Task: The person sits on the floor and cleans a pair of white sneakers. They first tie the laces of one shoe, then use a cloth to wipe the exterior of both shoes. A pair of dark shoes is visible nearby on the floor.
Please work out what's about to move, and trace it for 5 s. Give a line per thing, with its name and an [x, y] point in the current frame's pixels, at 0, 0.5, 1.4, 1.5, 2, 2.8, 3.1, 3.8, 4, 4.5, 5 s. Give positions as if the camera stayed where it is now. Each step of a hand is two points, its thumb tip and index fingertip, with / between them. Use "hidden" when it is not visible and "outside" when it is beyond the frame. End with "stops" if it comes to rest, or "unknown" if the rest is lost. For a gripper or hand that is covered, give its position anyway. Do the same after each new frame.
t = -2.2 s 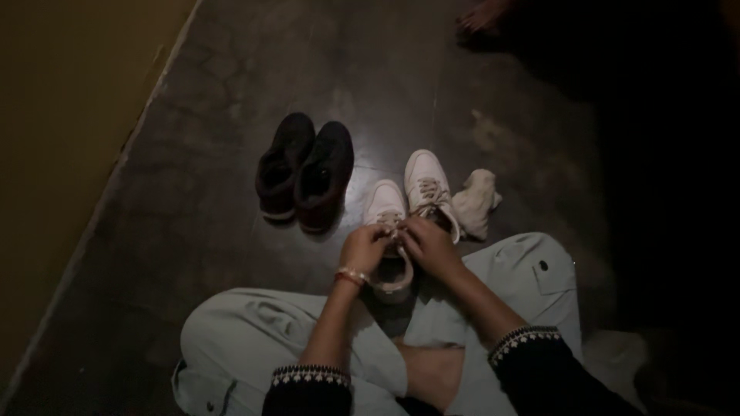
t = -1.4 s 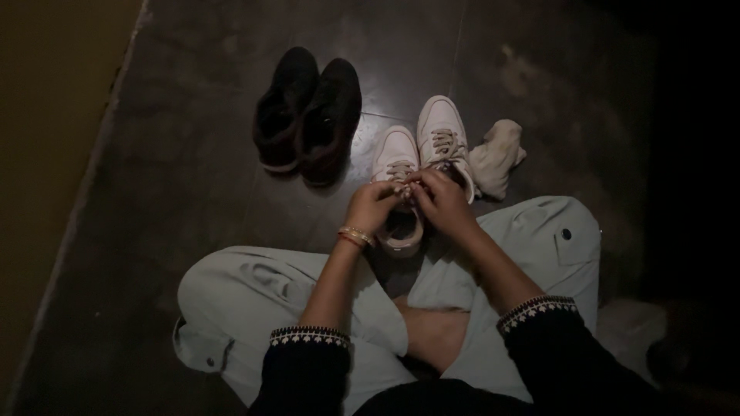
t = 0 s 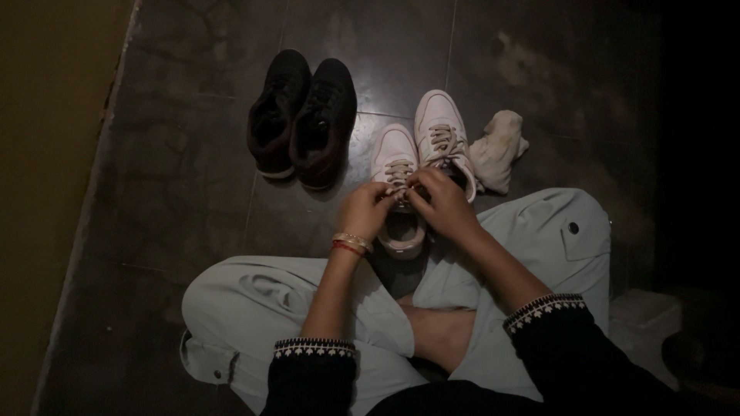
left hand: [394, 197]/[390, 190] [398, 199]/[394, 193] [393, 201]/[391, 192] [394, 197]/[389, 192] [396, 203]/[393, 196] [397, 200]/[396, 196] [390, 203]/[396, 191] [394, 205]/[404, 190] [394, 211]/[401, 191] [398, 198]/[404, 195] [399, 198]/[407, 196]
right hand: [410, 193]/[411, 182] [409, 197]/[406, 185] [415, 209]/[416, 194] [425, 188]/[425, 179] [400, 204]/[395, 185] [404, 190]/[401, 183] [407, 189]/[404, 184] [408, 189]/[402, 183] [410, 202]/[410, 178] [423, 192]/[420, 176] [418, 199]/[413, 187]

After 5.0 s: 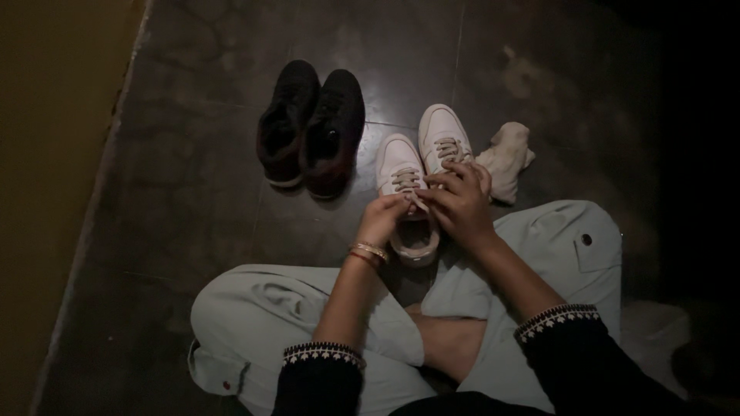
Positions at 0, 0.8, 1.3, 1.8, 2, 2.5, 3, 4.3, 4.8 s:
left hand: [406, 202]/[414, 199] [404, 198]/[410, 199] [403, 197]/[397, 184] [393, 192]/[386, 191] [402, 201]/[396, 195] [412, 211]/[397, 200] [397, 198]/[394, 192] [395, 184]/[392, 184] [400, 185]/[399, 186]

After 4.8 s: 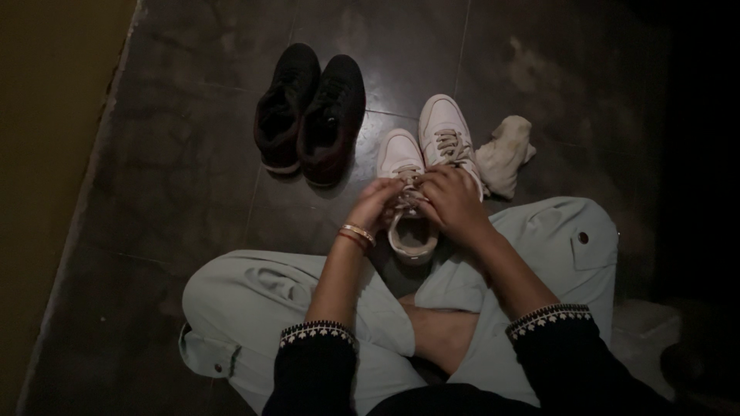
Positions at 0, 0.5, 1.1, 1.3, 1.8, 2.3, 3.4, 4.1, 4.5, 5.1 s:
left hand: [400, 182]/[399, 184] [402, 191]/[402, 190] [395, 187]/[398, 187] [397, 186]/[398, 186] [400, 191]/[386, 184] [402, 189]/[389, 182] [390, 194]/[385, 182] [386, 186]/[382, 189] [396, 189]/[393, 193] [415, 195]/[399, 211]
right hand: [417, 204]/[418, 186] [422, 196]/[425, 191] [435, 209]/[426, 195] [428, 211]/[427, 191] [418, 221]/[425, 212] [423, 206]/[429, 200] [426, 213]/[434, 210] [426, 217]/[429, 200] [425, 224]/[434, 206] [426, 214]/[426, 199]

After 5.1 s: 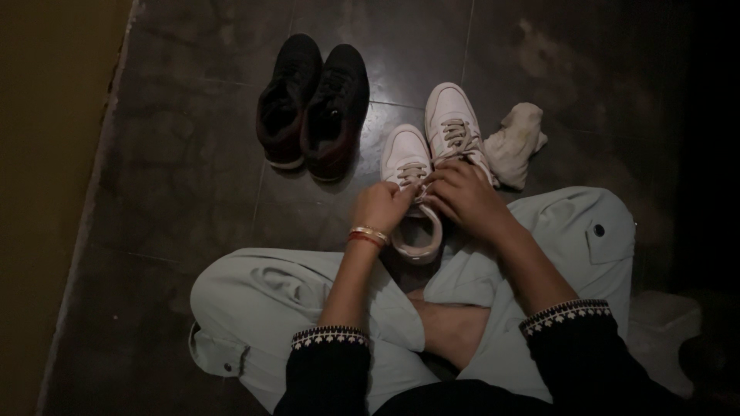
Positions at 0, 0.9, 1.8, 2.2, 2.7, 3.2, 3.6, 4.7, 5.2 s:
white sneaker with peach accents: [412, 192] [409, 191] [410, 192] [406, 193] [410, 191] [411, 190] [413, 191] [395, 206] [386, 182]
off-white cleaning cloth: [515, 143] [515, 143] [515, 143] [515, 143] [515, 143] [515, 143] [515, 143] [491, 149] [500, 123]
left hand: [416, 184]/[401, 201] [388, 162]/[392, 188] [390, 167]/[385, 184] [390, 165]/[391, 188] [401, 168]/[387, 173] [392, 185]/[385, 176] [398, 184]/[398, 175] [428, 220]/[412, 253] [420, 203]/[398, 202]
right hand: [428, 203]/[428, 189] [424, 204]/[428, 192] [425, 202]/[429, 189] [424, 201]/[428, 187] [421, 204]/[429, 194] [423, 196]/[435, 192] [428, 199]/[434, 189] [468, 164]/[486, 152] [526, 132]/[530, 102]

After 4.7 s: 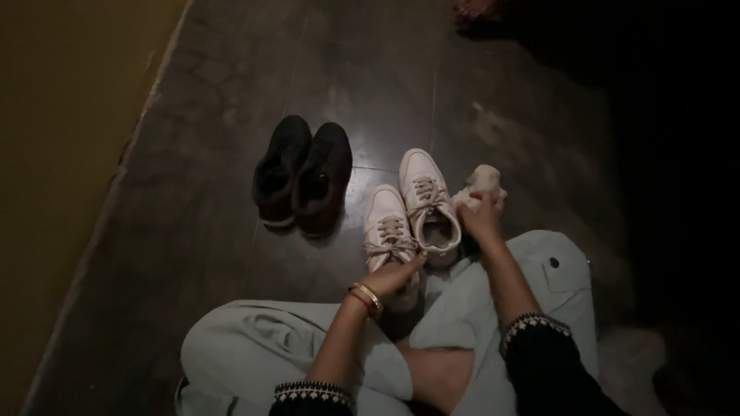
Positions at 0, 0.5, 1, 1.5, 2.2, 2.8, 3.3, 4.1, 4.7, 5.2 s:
white sneaker with peach accents: [391, 240] [383, 217] [395, 217] [399, 221] [390, 207] [412, 203] [391, 216] [409, 213] [399, 215] [379, 220]
off-white cleaning cloth: [481, 191] [489, 166] [439, 183] [377, 198] [389, 191] [388, 218] [404, 195] [379, 232] [434, 164] [406, 222]
left hand: [422, 255]/[406, 289] [415, 238]/[393, 237] [393, 220]/[394, 216] [407, 232]/[398, 224] [416, 229]/[405, 225] [425, 231]/[424, 225] [419, 218]/[420, 213] [421, 227]/[419, 221] [415, 220]/[416, 219] [385, 221]/[389, 214]
right hand: [460, 205]/[476, 194] [513, 176]/[516, 150] [450, 177]/[449, 140] [387, 210]/[373, 182] [411, 200]/[385, 177] [366, 250]/[364, 244] [419, 199]/[403, 181] [342, 269]/[350, 261] [437, 171]/[431, 151] [419, 228]/[411, 208]

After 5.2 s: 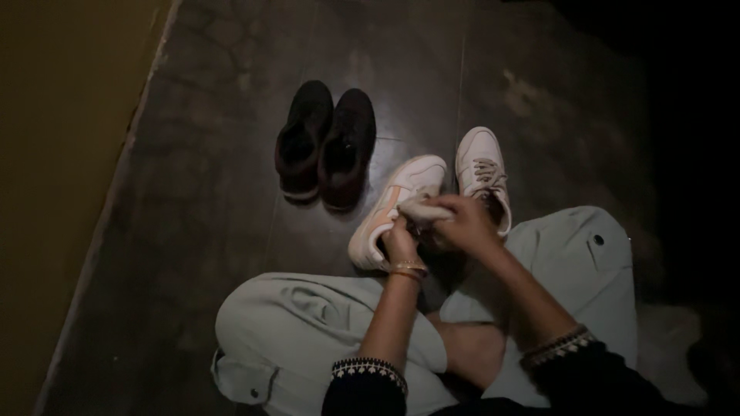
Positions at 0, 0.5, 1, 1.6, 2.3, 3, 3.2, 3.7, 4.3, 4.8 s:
white sneaker with peach accents: [395, 211] [406, 216] [387, 211] [404, 205] [415, 186] [405, 213] [405, 211] [415, 194] [408, 186] [412, 186]
off-white cleaning cloth: [425, 213] [425, 169] [406, 205] [431, 189] [407, 200] [400, 167] [404, 165] [409, 228] [411, 160] [406, 173]
left hand: [402, 212]/[406, 205] [389, 209]/[402, 199] [407, 202]/[389, 210] [427, 230]/[413, 228] [389, 212]/[396, 214] [387, 206]/[396, 219] [391, 204]/[397, 218] [395, 209]/[402, 215] [395, 198]/[404, 207] [397, 204]/[404, 220]
right hand: [438, 219]/[429, 198] [418, 187]/[418, 161] [415, 226]/[410, 199] [431, 188]/[437, 154] [389, 219]/[396, 194] [396, 180]/[402, 158] [399, 179]/[405, 156] [413, 242]/[410, 212] [412, 171]/[413, 145] [411, 188]/[409, 160]

